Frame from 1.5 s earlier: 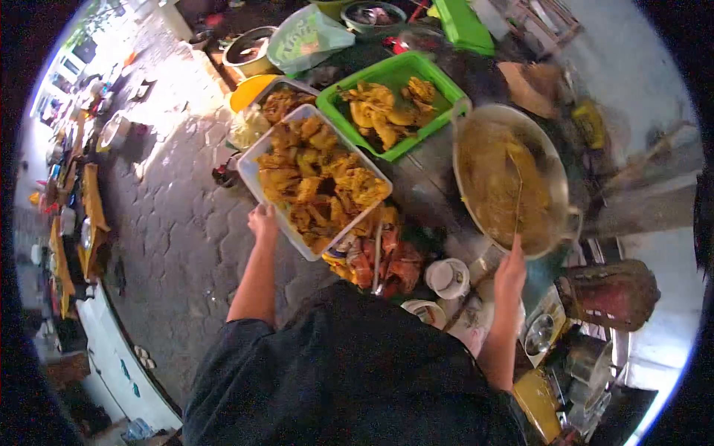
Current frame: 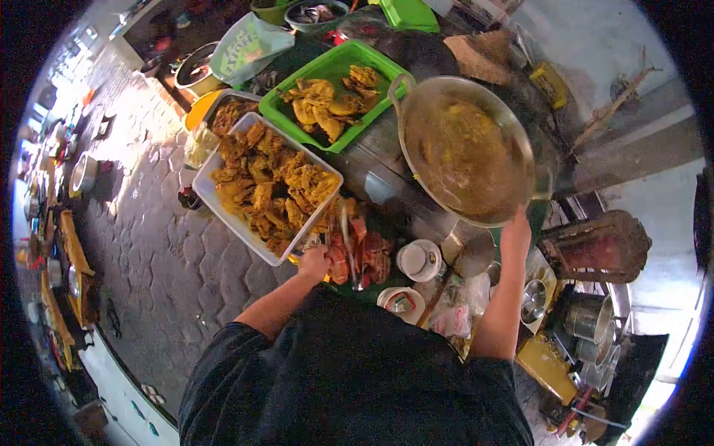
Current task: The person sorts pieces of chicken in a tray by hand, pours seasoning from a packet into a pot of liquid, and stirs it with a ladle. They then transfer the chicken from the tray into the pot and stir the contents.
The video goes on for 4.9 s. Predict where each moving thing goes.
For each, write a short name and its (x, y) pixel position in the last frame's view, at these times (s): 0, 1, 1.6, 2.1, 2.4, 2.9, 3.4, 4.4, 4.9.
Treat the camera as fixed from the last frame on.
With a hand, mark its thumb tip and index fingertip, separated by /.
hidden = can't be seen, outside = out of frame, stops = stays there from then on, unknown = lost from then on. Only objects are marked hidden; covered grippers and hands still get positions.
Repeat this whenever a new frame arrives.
yellow seasoned chicken piece: hidden hidden (253, 195) (258, 192) (259, 184) (249, 209) hidden hidden hidden
left hand: (330, 259)/(327, 255) (335, 264)/(342, 248) (178, 233)/(178, 226) (177, 225)/(177, 217) (185, 224)/(186, 217) (190, 224)/(191, 217) (188, 225)/(188, 217) (183, 231)/(182, 223) (207, 205)/(206, 199)
right hand: (510, 221)/(518, 207) (466, 273)/(478, 263) (239, 211)/(237, 200) (256, 201)/(254, 188) (261, 191)/(264, 185) (258, 224)/(263, 217) (253, 189)/(259, 174) (259, 185)/(269, 166) (255, 187)/(263, 169)

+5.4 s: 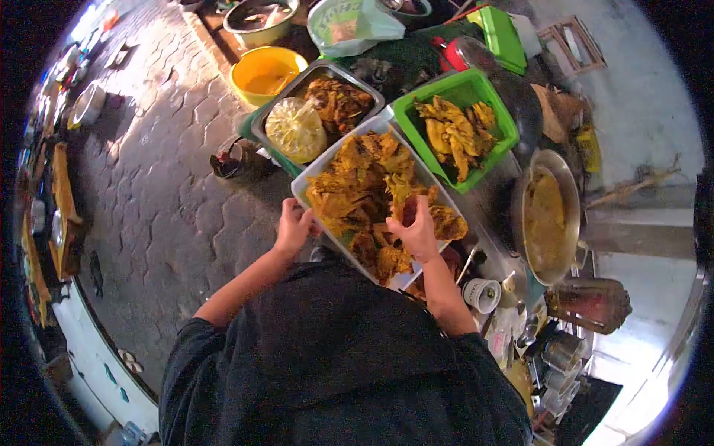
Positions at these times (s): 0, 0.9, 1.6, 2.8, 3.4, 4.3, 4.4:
long yellow chicken piece: (402, 194) (545, 232) hidden hidden hidden hidden hidden
yellow seasoned chicken piece: hidden (339, 185) (326, 193) (328, 201) (393, 260) hidden hidden
right hand: (394, 217)/(409, 201) (545, 249)/(553, 237) (338, 210)/(338, 186) (343, 204)/(347, 192) (412, 273)/(415, 255) (359, 205)/(361, 189) (361, 205)/(364, 191)

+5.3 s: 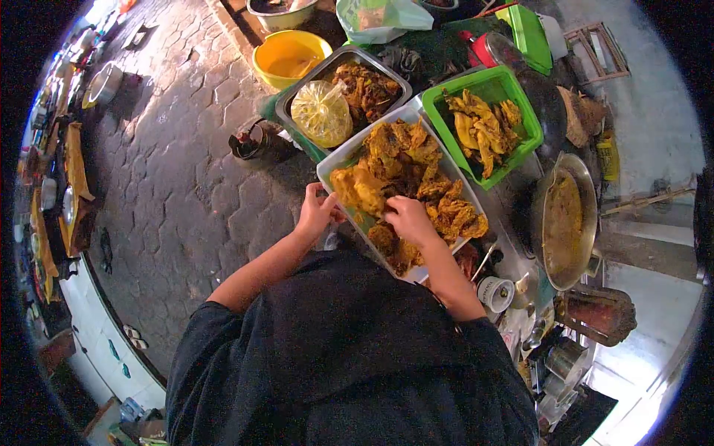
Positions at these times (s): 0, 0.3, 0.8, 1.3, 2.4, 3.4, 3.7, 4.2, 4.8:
yellow chicken leg piece: (386, 201) (455, 194) (567, 257) hidden hidden hidden hidden hidden hidden
yellow chicken leg quarter: hidden hidden hidden hidden hidden (372, 174) (373, 175) (383, 177) (515, 214)
right hand: (388, 216)/(390, 207) (469, 229)/(469, 223) (565, 265)/(566, 267) (411, 212)/(415, 195) (391, 187)/(384, 169) (388, 187)/(387, 176) (391, 186)/(391, 177) (409, 197)/(406, 193) (518, 242)/(516, 228)

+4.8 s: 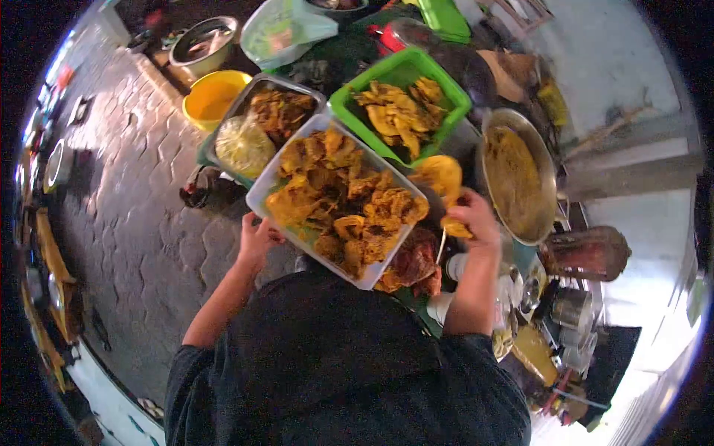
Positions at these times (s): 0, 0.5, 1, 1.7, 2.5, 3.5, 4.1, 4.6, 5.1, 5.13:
yellow chicken leg quarter: (442, 184) (506, 205) hidden hidden hidden hidden hidden hidden hidden hidden
browned seasoned chicken piece: hidden (332, 148) (332, 148) (313, 150) (360, 240) (343, 245) hidden hidden hidden hidden
right hand: (452, 210)/(449, 198) (518, 207)/(518, 206) (338, 198)/(333, 185) (307, 159)/(317, 148) (371, 237)/(374, 227) (300, 182)/(292, 172) (324, 208)/(316, 199) stops

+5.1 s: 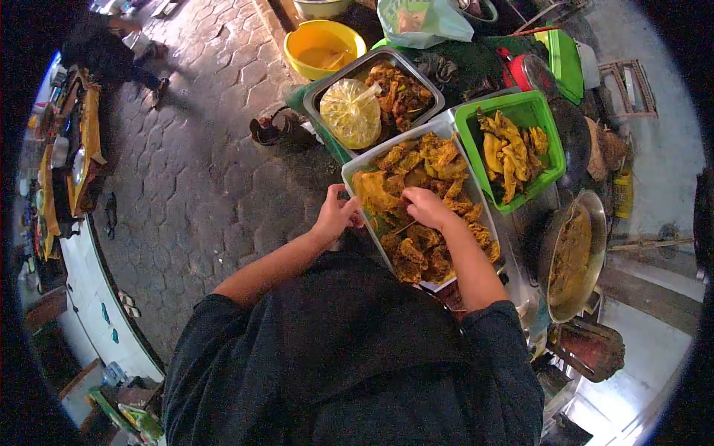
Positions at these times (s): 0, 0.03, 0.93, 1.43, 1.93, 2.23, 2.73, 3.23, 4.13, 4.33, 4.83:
slender yellow chicken leg: (393, 192) (393, 192) (419, 174) (537, 205) (580, 262) hidden hidden hidden hidden hidden hidden
yellow chicken drumstick and thigh: hidden hidden hidden hidden hidden (393, 194) (388, 191) (385, 191) (411, 175) (459, 188) (592, 259)
right hand: (410, 209)/(406, 196) (411, 209)/(406, 195) (428, 205)/(432, 185) (525, 245)/(526, 231) (589, 269)/(588, 268) (485, 223)/(487, 214) (399, 212)/(396, 203) (393, 218)/(396, 209) (431, 204)/(437, 203) (470, 215)/(473, 214) (587, 275)/(585, 276)

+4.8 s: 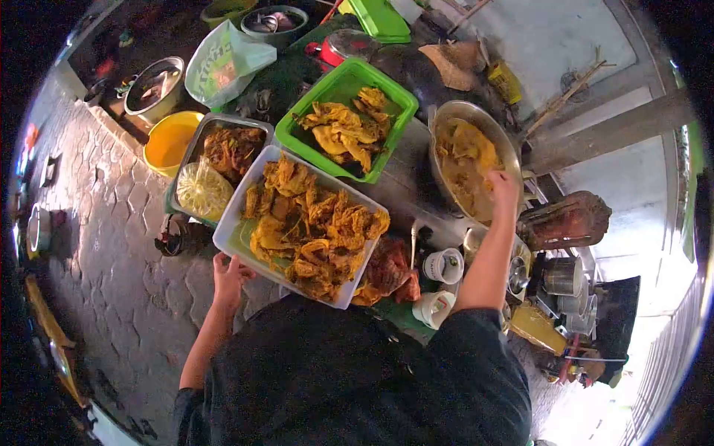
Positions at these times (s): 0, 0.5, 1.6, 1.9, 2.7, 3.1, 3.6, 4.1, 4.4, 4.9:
large yellow chicken piece: (269, 236) (269, 236) (269, 236) (269, 236) (261, 238) (264, 237) (267, 226) (469, 165) (480, 169) hidden
right hand: (489, 173)/(489, 176) (330, 216)/(331, 206) (294, 252)/(302, 245) (289, 247)/(292, 230) (267, 234)/(270, 235) (271, 236)/(271, 237) (276, 233)/(279, 232) (474, 175)/(480, 165) (495, 184)/(495, 179) (272, 222)/(258, 207)

